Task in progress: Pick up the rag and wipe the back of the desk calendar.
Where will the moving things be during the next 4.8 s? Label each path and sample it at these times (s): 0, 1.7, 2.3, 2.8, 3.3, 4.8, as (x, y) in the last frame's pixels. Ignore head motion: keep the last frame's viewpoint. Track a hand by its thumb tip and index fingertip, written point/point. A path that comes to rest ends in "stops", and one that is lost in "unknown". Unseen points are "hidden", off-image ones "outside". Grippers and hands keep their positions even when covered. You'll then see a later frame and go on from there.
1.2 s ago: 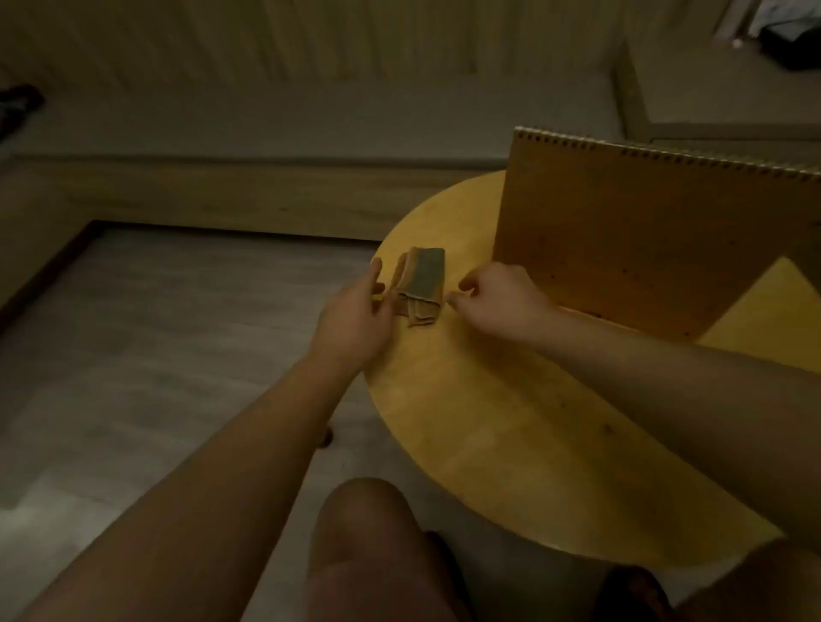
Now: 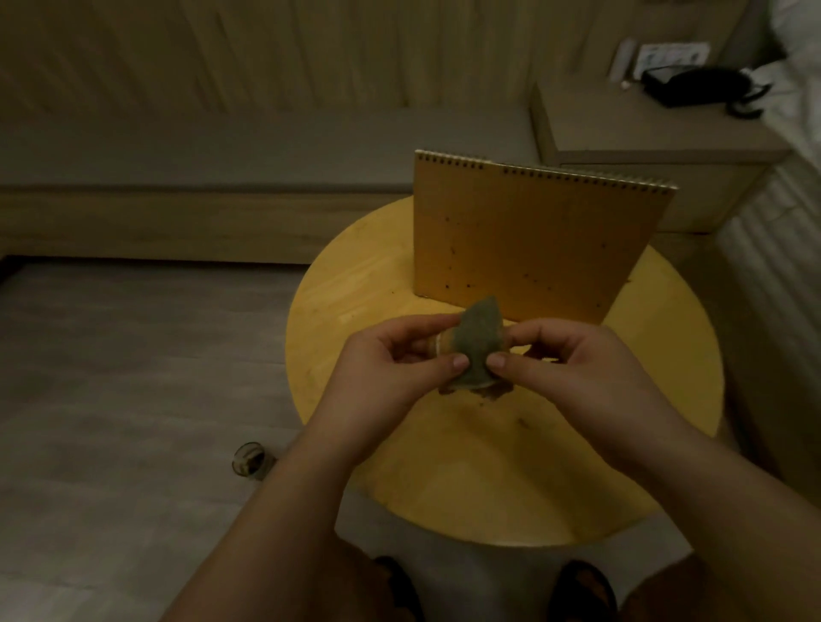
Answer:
green and brown rag: (473, 346) hidden (642, 225) (570, 224) (553, 221) (439, 232)
gold spiral-bound desk calendar: (529, 237) (507, 262) (511, 272) (516, 273) (510, 274) (520, 274)
left hand: (457, 364)/(457, 324) (398, 232)/(428, 246) (394, 240)/(425, 246) (394, 238)/(428, 248) (393, 238)/(427, 244) (393, 244)/(420, 252)

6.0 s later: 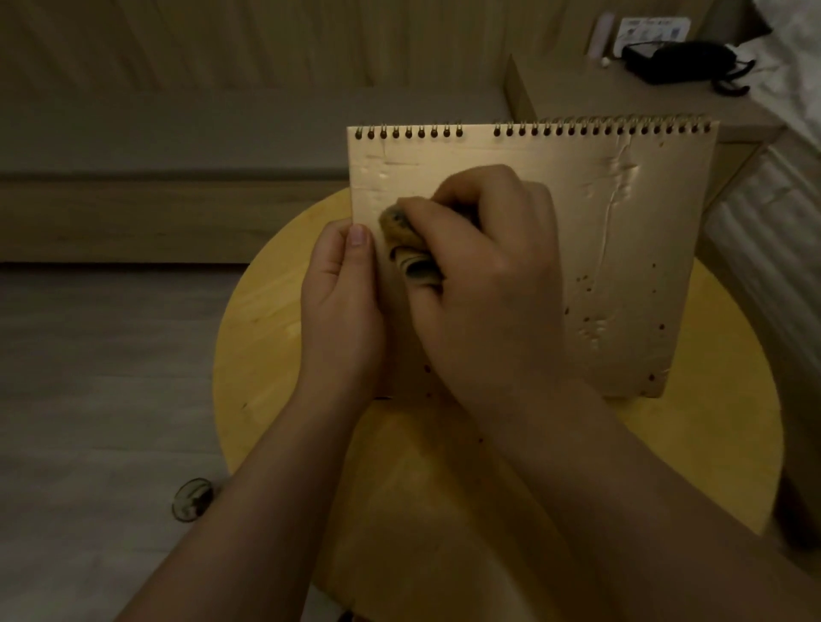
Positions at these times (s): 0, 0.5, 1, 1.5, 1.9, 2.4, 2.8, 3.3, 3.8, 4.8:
green and brown rag: (410, 242) (619, 227) (664, 250) (450, 261) (473, 261) (656, 265) (464, 284) (481, 285) (637, 303) (583, 317)
gold spiral-bound desk calendar: (526, 264) (527, 262) (523, 261) (524, 261) (523, 261) (515, 259) (510, 259) (509, 259) (503, 256) (499, 256)
right hand: (429, 233)/(425, 207) (624, 238)/(637, 202) (666, 257)/(677, 221) (480, 266)/(473, 226) (503, 263)/(500, 226) (676, 276)/(685, 230) (492, 302)/(487, 251) (509, 305)/(507, 259) (658, 309)/(660, 270) (608, 337)/(607, 296)

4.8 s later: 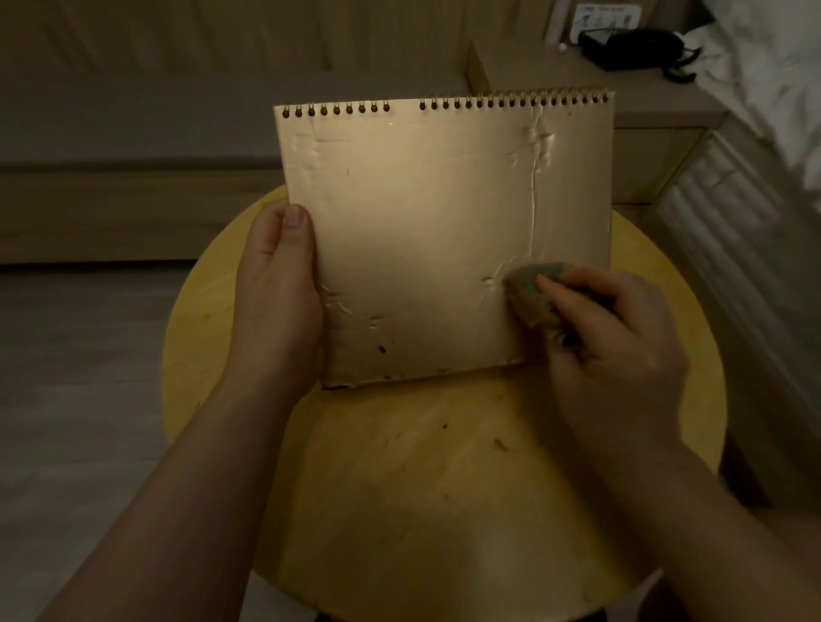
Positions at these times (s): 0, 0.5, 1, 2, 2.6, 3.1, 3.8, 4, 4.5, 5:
green and brown rag: (539, 299) (567, 319) (339, 366) (579, 342) (344, 388) (452, 359) (573, 311) (574, 296) (577, 118) (565, 310)
gold spiral-bound desk calendar: (453, 240) (451, 238) (452, 236) (446, 236) (449, 234) (445, 238) (447, 242) (445, 244) (443, 244) (438, 248)
left hand: (296, 202)/(337, 214) (293, 199)/(336, 208) (291, 213)/(328, 224) (292, 210)/(328, 217) (290, 208)/(331, 217) (288, 203)/(330, 212) (286, 199)/(328, 216) (285, 201)/(328, 214) (280, 199)/(325, 214) (279, 201)/(321, 221)
right hand: (564, 318)/(561, 277) (586, 328)/(582, 291) (382, 351)/(356, 332) (595, 352)/(593, 315) (381, 371)/(364, 354) (476, 367)/(469, 332) (590, 310)/(587, 276) (591, 298)/(588, 262) (604, 123)/(598, 88) (594, 315)/(580, 281)

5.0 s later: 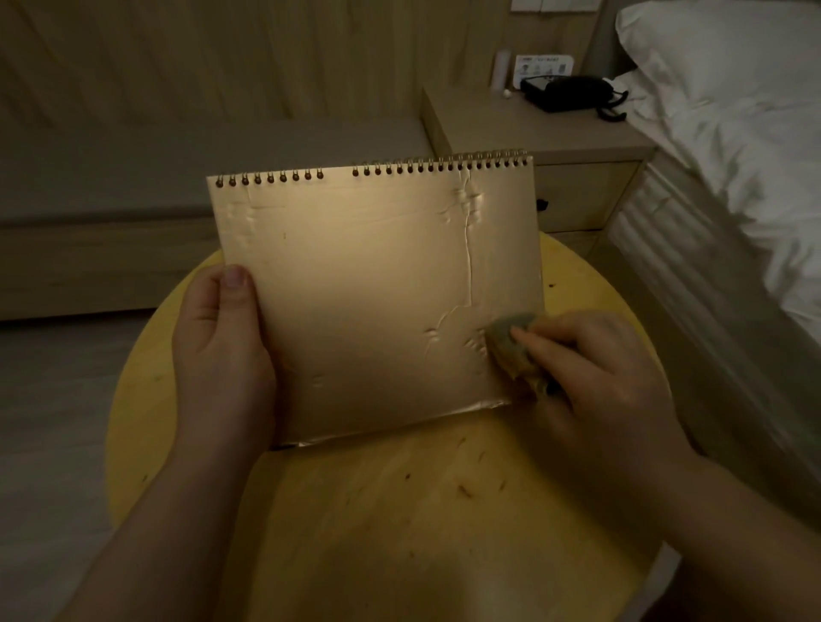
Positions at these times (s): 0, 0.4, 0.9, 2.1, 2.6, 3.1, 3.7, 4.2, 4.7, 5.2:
green and brown rag: (517, 350) (514, 375) (468, 174) (412, 204) (422, 370) (401, 369) (333, 247) (335, 450) (273, 201) (287, 386)
right hand: (545, 354)/(528, 322) (536, 371)/(525, 343) (492, 181)/(484, 145) (441, 203)/(431, 172) (451, 371)/(432, 340) (432, 359)/(415, 329) (365, 250)/(345, 224) (356, 447)/(345, 419) (311, 200)/(294, 193) (312, 370)/(303, 345)

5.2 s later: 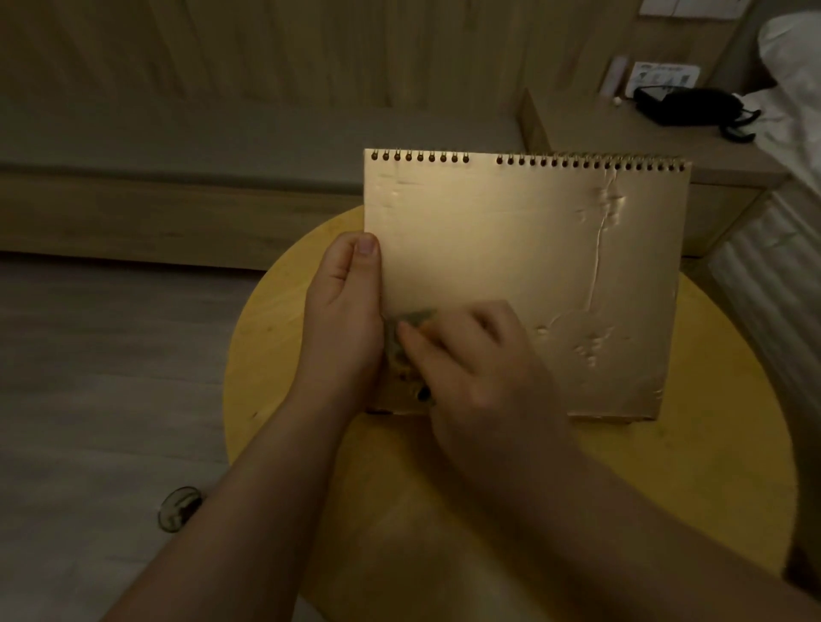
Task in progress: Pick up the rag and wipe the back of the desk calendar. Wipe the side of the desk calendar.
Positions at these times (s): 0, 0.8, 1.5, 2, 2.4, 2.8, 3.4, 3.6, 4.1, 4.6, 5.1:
green and brown rag: (407, 354) (471, 405) (774, 329) (754, 348) outside outside outside (776, 223) (736, 255) (690, 259) (465, 260)
gold spiral-bound desk calendar: (521, 287) (521, 285) (511, 285) (535, 275) (622, 256) (596, 222) (558, 228) (550, 256) (545, 260) (534, 256) (540, 260)
left hand: (363, 234)/(403, 251) (368, 227)/(408, 244) (366, 229)/(409, 246) (371, 229)/(395, 216) (372, 207)/(409, 215) (385, 185)/(406, 167) (381, 184)/(390, 176) (383, 211)/(412, 198) (379, 202)/(405, 192) (368, 204)/(390, 189) (380, 215)/(397, 203)
right hand: (435, 343)/(423, 318) (503, 418)/(475, 392) (747, 319)/(751, 299) (712, 315)/(689, 320) (810, 171)/outside outside/(817, 122) outside (776, 244)/(787, 179) (742, 268)/(752, 206) (718, 269)/(705, 211) (489, 259)/(466, 213)

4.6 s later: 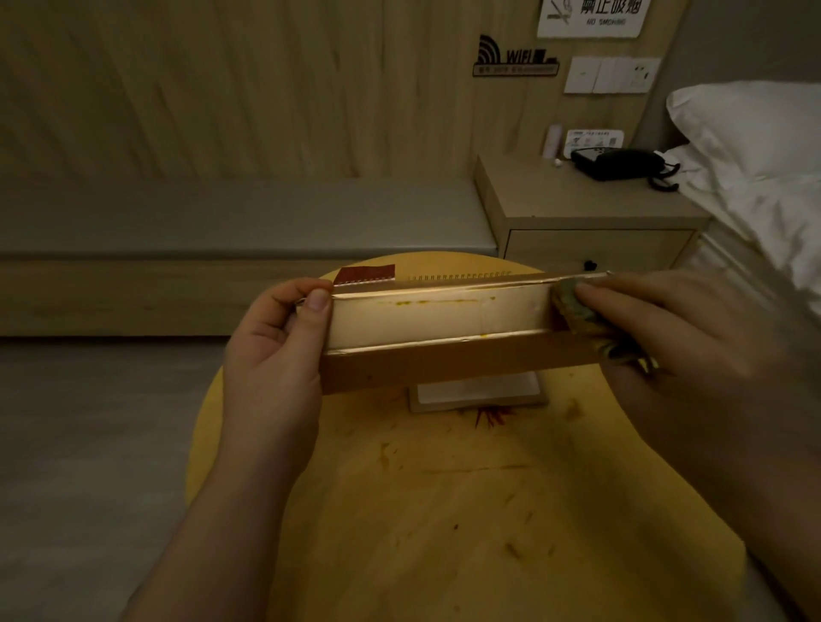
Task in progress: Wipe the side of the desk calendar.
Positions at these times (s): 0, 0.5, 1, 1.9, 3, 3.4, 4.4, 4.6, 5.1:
green and brown rag: (593, 321) (398, 337) (544, 310) (371, 333) (442, 355) (369, 360) (495, 346) (545, 331) (530, 343)
gold spiral-bound desk calendar: (462, 327) (469, 329) (457, 328) (461, 333) (451, 335) (450, 333) (444, 333) stops
left hand: (313, 292)/(328, 281) (326, 299)/(338, 289) (314, 296)/(326, 284) (317, 298)/(336, 290) (308, 292)/(328, 286) (307, 291)/(327, 289) (299, 290)/(321, 282) stops
right hand: (616, 328)/(597, 281) (418, 335)/(397, 296) (580, 324)/(547, 284) (391, 335)/(373, 301) (478, 365)/(449, 326) (390, 358)/(368, 331) (513, 355)/(483, 322) (565, 349)/(534, 314) (550, 362)/(519, 321)

